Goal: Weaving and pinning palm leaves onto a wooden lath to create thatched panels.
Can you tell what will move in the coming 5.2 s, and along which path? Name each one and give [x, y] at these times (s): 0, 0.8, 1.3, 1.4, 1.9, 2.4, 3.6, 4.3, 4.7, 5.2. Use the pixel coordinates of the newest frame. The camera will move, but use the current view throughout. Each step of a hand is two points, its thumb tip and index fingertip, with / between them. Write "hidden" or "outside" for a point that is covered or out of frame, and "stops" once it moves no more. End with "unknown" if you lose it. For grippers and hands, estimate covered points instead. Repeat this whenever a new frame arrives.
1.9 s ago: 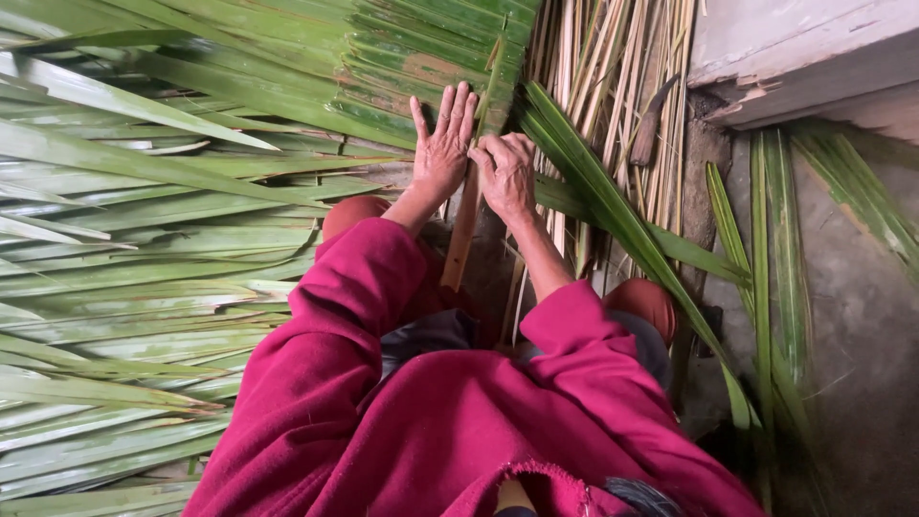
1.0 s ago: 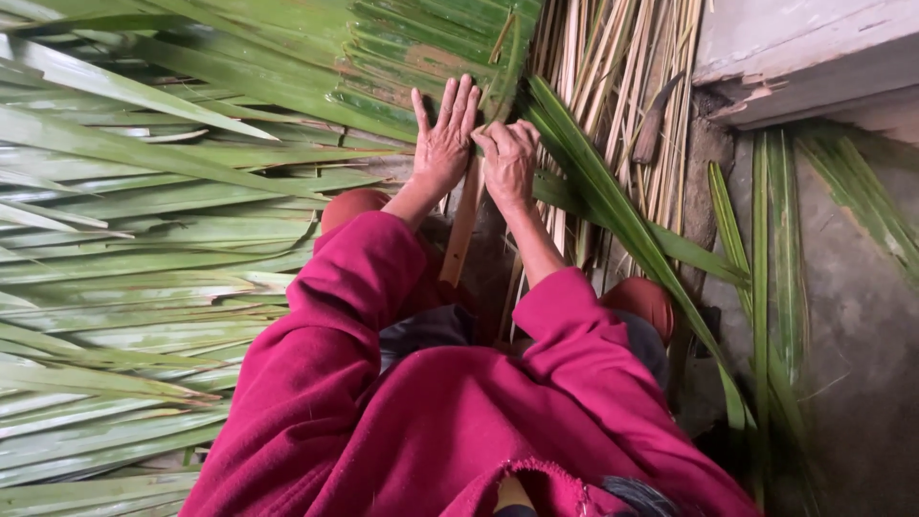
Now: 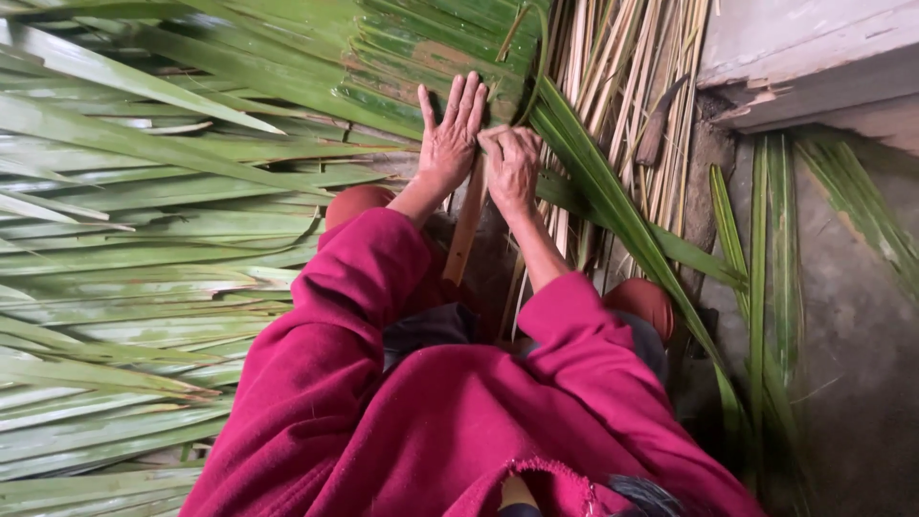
palm thatch panel on a wooden lath: [435, 52] [438, 52] [434, 55] [434, 57] [433, 60] [432, 61] [466, 31] [441, 29] stops
thin binding strip: [543, 60] [543, 35] [538, 57] [541, 59] [526, 65] [523, 69] [596, 56] [527, 36] stops
overlapped pair of green palm leaves: [632, 227] [632, 227] [632, 227] [632, 227] [632, 227] [632, 227] [632, 227] [632, 227] [626, 231] [686, 200]
long green palm leaves: [675, 248] [675, 248] [675, 248] [675, 248] [675, 248] [675, 248] [675, 248] [675, 248] [675, 248] [715, 262]
left hand: [474, 128]/[481, 85] [469, 132]/[481, 87] [462, 134]/[480, 87] [464, 132]/[480, 88] [471, 130]/[482, 88] [468, 128]/[482, 87] [473, 127]/[497, 78] [441, 135]/[457, 72] [449, 142]/[473, 81] [448, 135]/[447, 94]
right hand: [481, 137]/[482, 138] [493, 136]/[490, 137] [473, 167]/[483, 174] [473, 169]/[482, 174] [467, 192]/[477, 194] [462, 203]/[473, 210] [479, 180]/[497, 173] [516, 172]/[514, 153] [559, 200]/[587, 149] [659, 189]/[693, 176]

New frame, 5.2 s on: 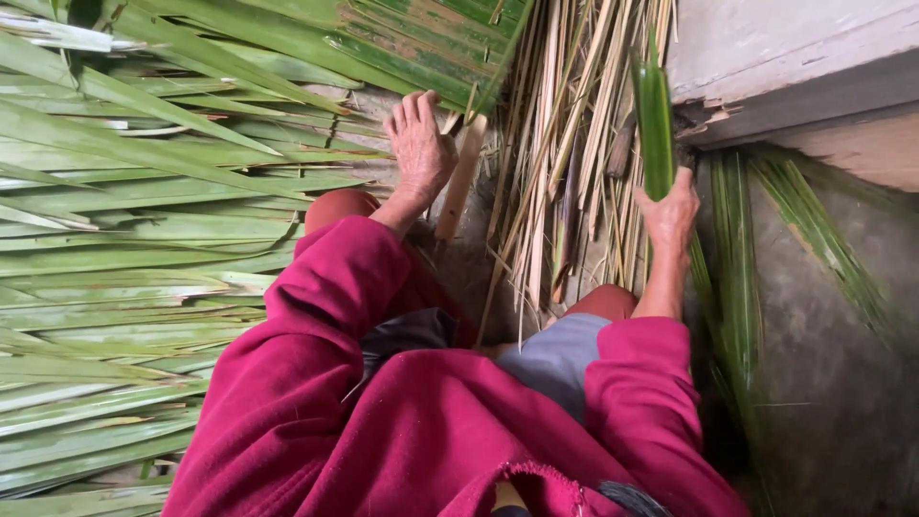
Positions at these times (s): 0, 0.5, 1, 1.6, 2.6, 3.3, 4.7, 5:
overlapped pair of green palm leaves: [663, 201] [604, 216] [606, 224] [602, 219] [625, 229] [648, 230] [534, 166] [535, 166]
long green palm leaves: [692, 258] [612, 252] [655, 297] [650, 289] [658, 307] [612, 238] stops
left hand: [435, 138]/[434, 98] [492, 158]/[481, 160] [554, 165]/[542, 115] [545, 151]/[544, 130] [536, 156]/[541, 164] [509, 152]/[517, 162] [385, 97]/[391, 103] [386, 97]/[389, 108]
right hand: [638, 192]/[669, 180] [573, 186]/[609, 148] [544, 212]/[571, 164] [561, 185]/[583, 159] [577, 174]/[582, 151] [548, 163]/[553, 145] [480, 131]/[500, 148] [475, 129]/[489, 146]

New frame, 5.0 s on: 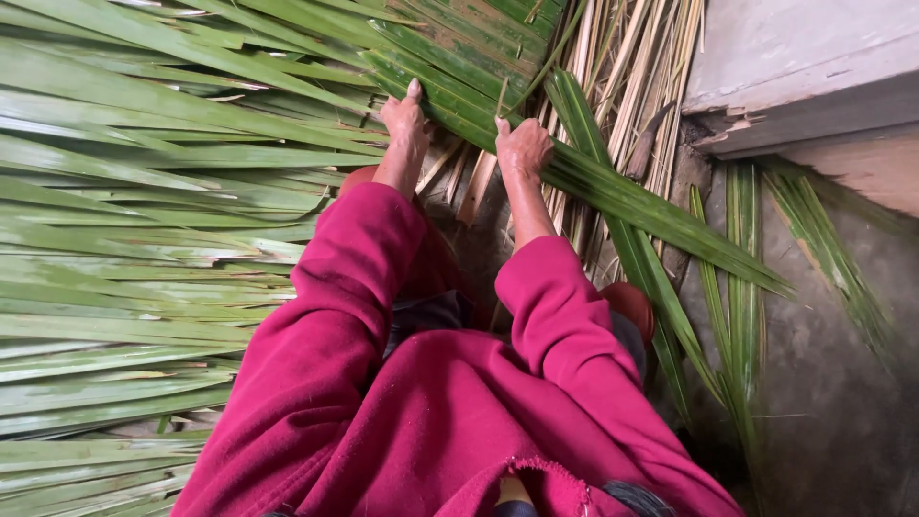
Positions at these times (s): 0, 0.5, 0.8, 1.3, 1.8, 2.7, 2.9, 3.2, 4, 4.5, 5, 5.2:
palm thatch panel on a wooden lath: [471, 29] [471, 29] [471, 29] [471, 29] [471, 29] [471, 29] [471, 29] [471, 29] [484, 23] [494, 19] [478, 29] [478, 29]
overlapped pair of green palm leaves: [572, 169] [569, 167] [571, 167] [572, 169] [573, 167] [575, 174] [575, 176] [574, 176] [518, 118] [479, 97] [442, 102] [434, 102]
left hand: [413, 82]/[415, 93] [410, 84]/[409, 97] [411, 83]/[408, 96] [409, 81]/[407, 94] [469, 114]/[463, 136] [490, 114]/[479, 127] [484, 111]/[478, 126] [485, 111]/[478, 127] [483, 97]/[483, 118] [464, 68]/[468, 103] [428, 77]/[419, 114] [421, 80]/[421, 108]
right hand: [502, 122]/[515, 140] [495, 116]/[515, 139] [494, 116]/[517, 140] [491, 115]/[518, 138] [499, 117]/[518, 130] [505, 114]/[531, 128] [505, 115]/[527, 130] [506, 115]/[523, 128] [522, 94]/[521, 104] [533, 99]/[534, 95] [517, 121]/[533, 128] [528, 117]/[524, 122]

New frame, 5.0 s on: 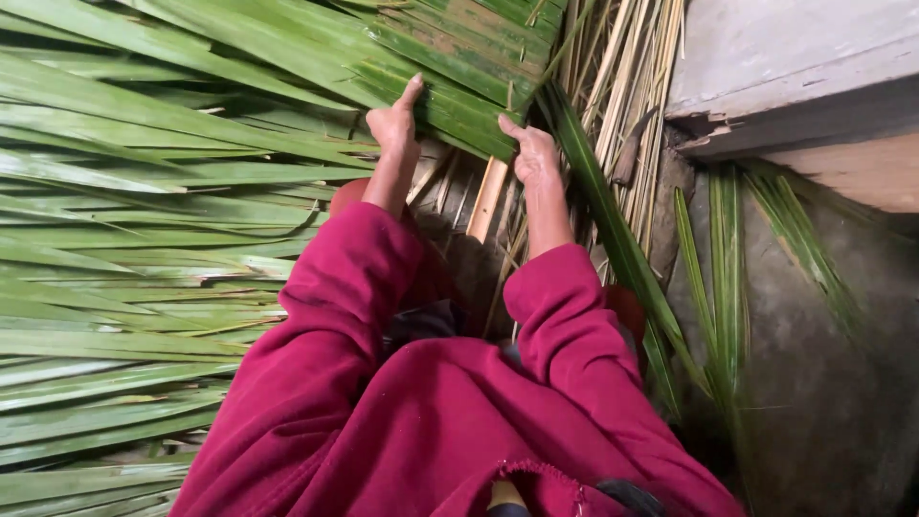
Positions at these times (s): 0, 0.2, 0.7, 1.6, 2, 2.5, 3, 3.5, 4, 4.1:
overlapped pair of green palm leaves: [431, 103] [423, 103] [396, 113] [397, 91] [396, 102] [403, 74] [403, 94] [413, 75] stops
left hand: [416, 79]/[408, 115] [409, 82]/[410, 109] [405, 97]/[405, 119] [407, 76]/[415, 114] [406, 86]/[410, 107] [414, 61]/[415, 101] [417, 82]/[422, 101] [429, 62]/[426, 101] [433, 73]/[420, 90] [435, 76]/[419, 92]
right hand: [506, 122]/[521, 128] [516, 117]/[512, 122] [523, 122]/[524, 116] [535, 107]/[506, 107] [524, 124]/[520, 122] [526, 121]/[527, 117] [532, 115]/[545, 107] [526, 102]/[524, 99] [514, 97]/[511, 93] [516, 98]/[513, 95]

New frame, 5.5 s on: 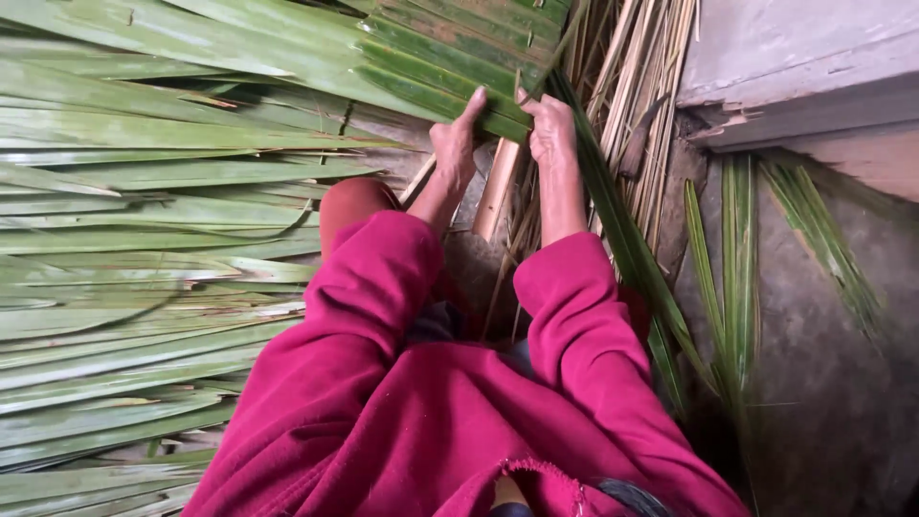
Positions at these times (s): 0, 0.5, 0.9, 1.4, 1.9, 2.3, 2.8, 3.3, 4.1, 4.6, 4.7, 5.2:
palm thatch panel on a wooden lath: [465, 40] [463, 43] [461, 41] [460, 41] [463, 41] [473, 35] [476, 28] [474, 24] [475, 29] stops
thin binding strip: [570, 34] [570, 34] [570, 34] [570, 34] [570, 34] [617, 20] [615, 2] [712, 57] [669, 104] [648, 106] [643, 106] [632, 107]
left hand: [478, 96]/[484, 106] [474, 98]/[476, 109] [484, 93]/[482, 113] [481, 92]/[485, 110] [484, 95]/[486, 105] [494, 95]/[496, 107] stops
right hand: [523, 100]/[519, 90] [526, 110]/[528, 103] [519, 99]/[515, 93] [516, 91]/[514, 102] [522, 93]/[520, 102] [568, 25]/[580, 7] outside [572, 48]/[567, 50] [552, 77]/[554, 72] [544, 75]/[547, 69] [541, 77]/[545, 68] [537, 80]/[541, 79]

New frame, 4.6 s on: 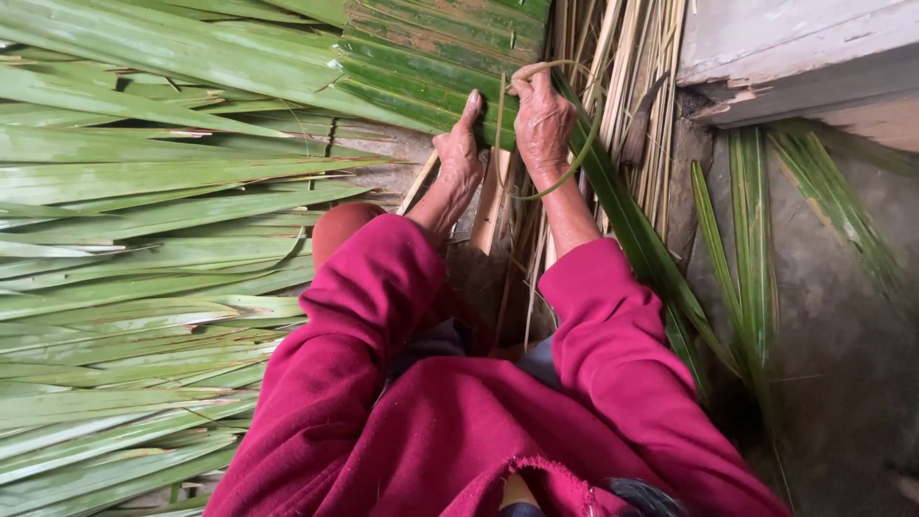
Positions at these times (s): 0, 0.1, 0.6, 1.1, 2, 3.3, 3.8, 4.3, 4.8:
palm thatch panel on a wooden lath: [442, 46] [441, 46] [441, 46] [442, 33] [450, 4] [445, 24] [445, 25] [442, 32] [443, 44]
thin binding strip: [597, 112] [595, 112] [586, 111] [580, 54] [526, 5] [565, 8] [565, 12] [556, 16] [552, 73]
overlapped pair of green palm leaves: [389, 83] [388, 83] [387, 83] [385, 75] [390, 58] [385, 69] [384, 67] [381, 72] [387, 85]
left hand: [477, 99]/[479, 120] [477, 100]/[480, 114] [476, 101]/[482, 114] [479, 88]/[483, 106] [480, 60]/[483, 70] [477, 73]/[476, 84] [477, 72]/[473, 85] [471, 79]/[468, 90] [476, 98]/[459, 116]
right hand: [518, 80]/[520, 74] [516, 82]/[519, 73] [512, 86]/[516, 84] [544, 85]/[543, 79] [513, 163]/[515, 137] [533, 131]/[527, 122] [586, 195]/[579, 184] [531, 111]/[522, 97] [500, 118]/[509, 104]

